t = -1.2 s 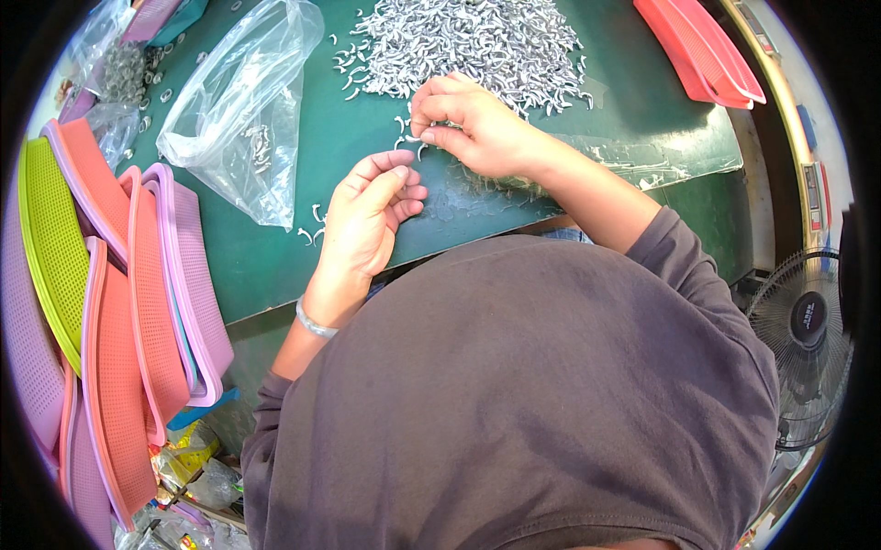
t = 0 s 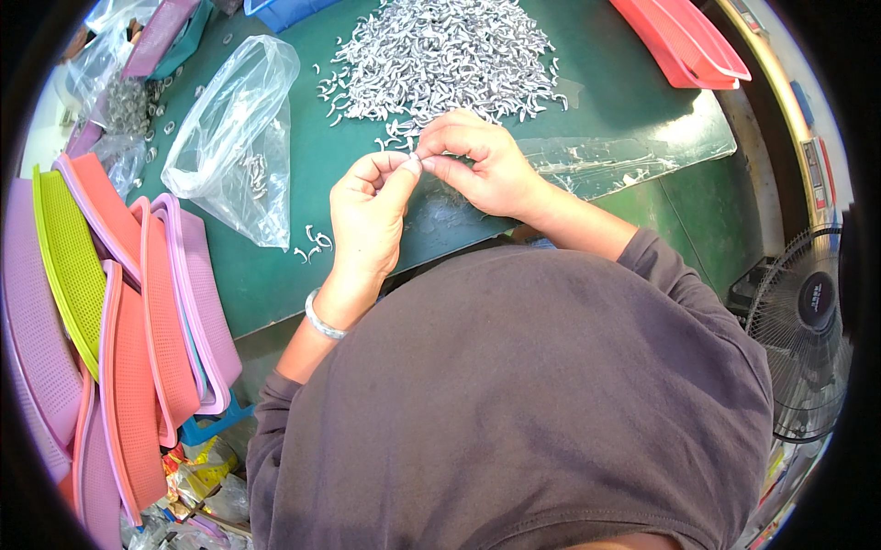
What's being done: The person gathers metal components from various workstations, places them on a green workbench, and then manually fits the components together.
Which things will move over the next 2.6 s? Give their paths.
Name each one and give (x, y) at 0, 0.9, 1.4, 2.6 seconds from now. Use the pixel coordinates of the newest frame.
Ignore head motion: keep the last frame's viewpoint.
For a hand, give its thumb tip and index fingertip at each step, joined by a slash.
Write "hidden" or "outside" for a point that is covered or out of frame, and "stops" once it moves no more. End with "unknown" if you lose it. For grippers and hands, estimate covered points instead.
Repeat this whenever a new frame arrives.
small curved silver metal piece: (416, 157) (421, 159) (412, 164) (366, 202)
left hand: (412, 165)/(411, 162) (412, 165)/(415, 159) (402, 167)/(408, 167) (356, 191)/(367, 181)
right hand: (431, 162)/(428, 157) (440, 166)/(434, 153) (431, 170)/(428, 161) (414, 164)/(407, 156)

